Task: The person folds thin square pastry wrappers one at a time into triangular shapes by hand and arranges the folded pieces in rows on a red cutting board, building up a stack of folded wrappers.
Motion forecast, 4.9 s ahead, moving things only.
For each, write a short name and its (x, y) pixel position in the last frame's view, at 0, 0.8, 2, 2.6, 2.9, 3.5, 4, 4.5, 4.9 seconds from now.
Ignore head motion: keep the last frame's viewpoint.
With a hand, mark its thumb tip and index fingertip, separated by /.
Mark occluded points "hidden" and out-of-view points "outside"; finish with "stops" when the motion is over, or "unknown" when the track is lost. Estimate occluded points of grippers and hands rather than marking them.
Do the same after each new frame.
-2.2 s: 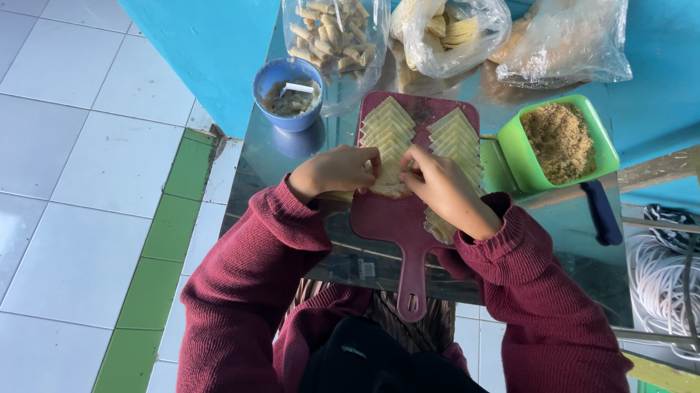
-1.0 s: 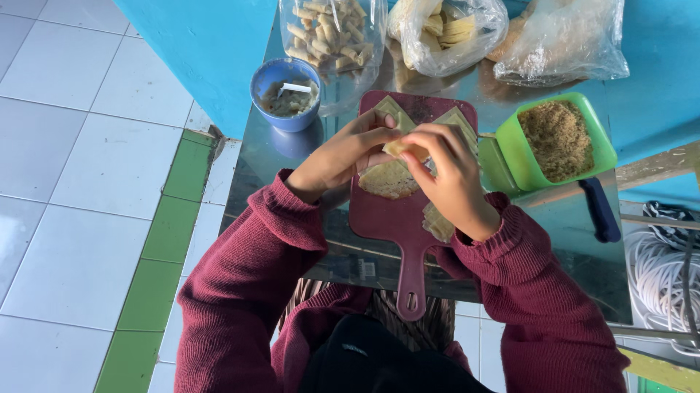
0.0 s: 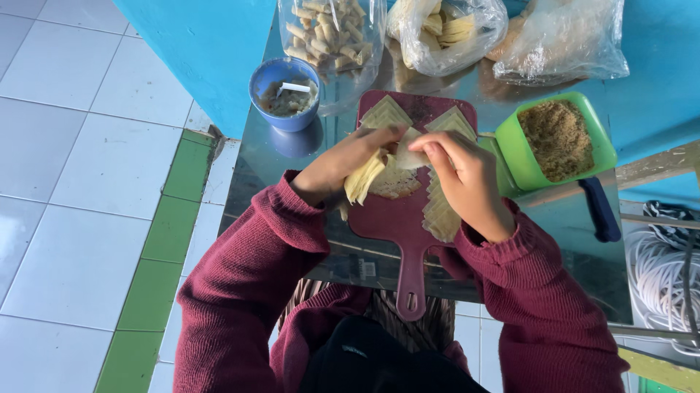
stack of pale yellow pastry wrappers: (365, 177) (344, 203) (410, 152) (410, 141) (400, 158) (366, 183) (349, 199) (348, 206) (348, 208)
thin square pastry wrapper: (409, 151) (389, 179) (389, 185) (389, 185) (389, 185) (389, 185) hidden hidden hidden
thin square pastry wrapper: hidden hidden hidden hidden (431, 144) (405, 156) (390, 184) (391, 189) (390, 190)
left hand: (396, 129)/(403, 149) (375, 186)/(372, 160) (399, 149)/(399, 143) (400, 154)/(408, 131) (392, 150)/(399, 140) (402, 150)/(410, 147) (376, 179)/(375, 163) (373, 186)/(367, 177) (375, 188)/(367, 177)
right hand: (432, 145)/(424, 142) (401, 187)/(406, 169) (421, 154)/(429, 131) (415, 163)/(422, 147) (453, 139)/(446, 137) (431, 154)/(428, 147) (408, 189)/(411, 178) (405, 195)/(407, 179) (405, 198)/(408, 181)

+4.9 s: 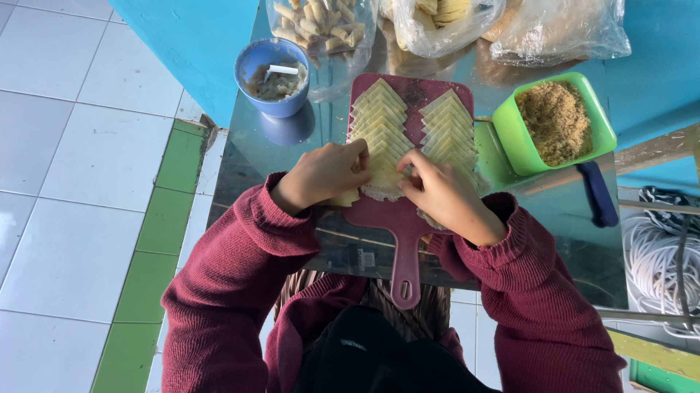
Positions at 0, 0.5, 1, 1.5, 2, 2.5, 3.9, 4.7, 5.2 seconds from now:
stack of pale yellow pastry wrappers: (342, 196) (368, 159) (349, 101) (358, 106) (360, 108) (362, 109) (395, 127) stops
left hand: (370, 176)/(362, 165) (380, 128)/(364, 125) (342, 89)/(344, 78) (349, 93)/(354, 83) (351, 95)/(358, 85) (354, 97)/(361, 87) (387, 145)/(392, 113) (395, 150)/(395, 113) (394, 149)/(394, 112)
right hand: (400, 186)/(403, 168) (389, 178)/(386, 150) (370, 196)/(394, 138) (362, 195)/(392, 141) (356, 195)/(389, 141) (355, 195)/(389, 142) (416, 146)/(408, 143) (412, 153)/(408, 148) (410, 155)/(408, 149)

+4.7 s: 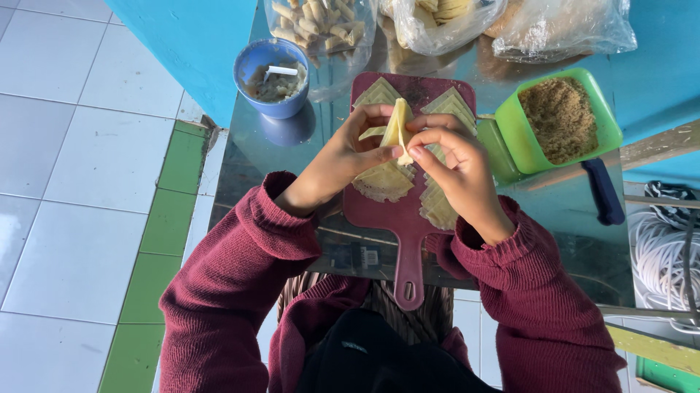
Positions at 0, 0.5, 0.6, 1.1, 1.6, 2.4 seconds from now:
stack of pale yellow pastry wrappers: (396, 131) (396, 131) (398, 131) (399, 134) (395, 137) (366, 177)
left hand: (396, 150)/(396, 111) (396, 149)/(396, 110) (398, 149)/(398, 112) (388, 153)/(396, 117) (393, 148)/(392, 122) (394, 131)/(409, 133)

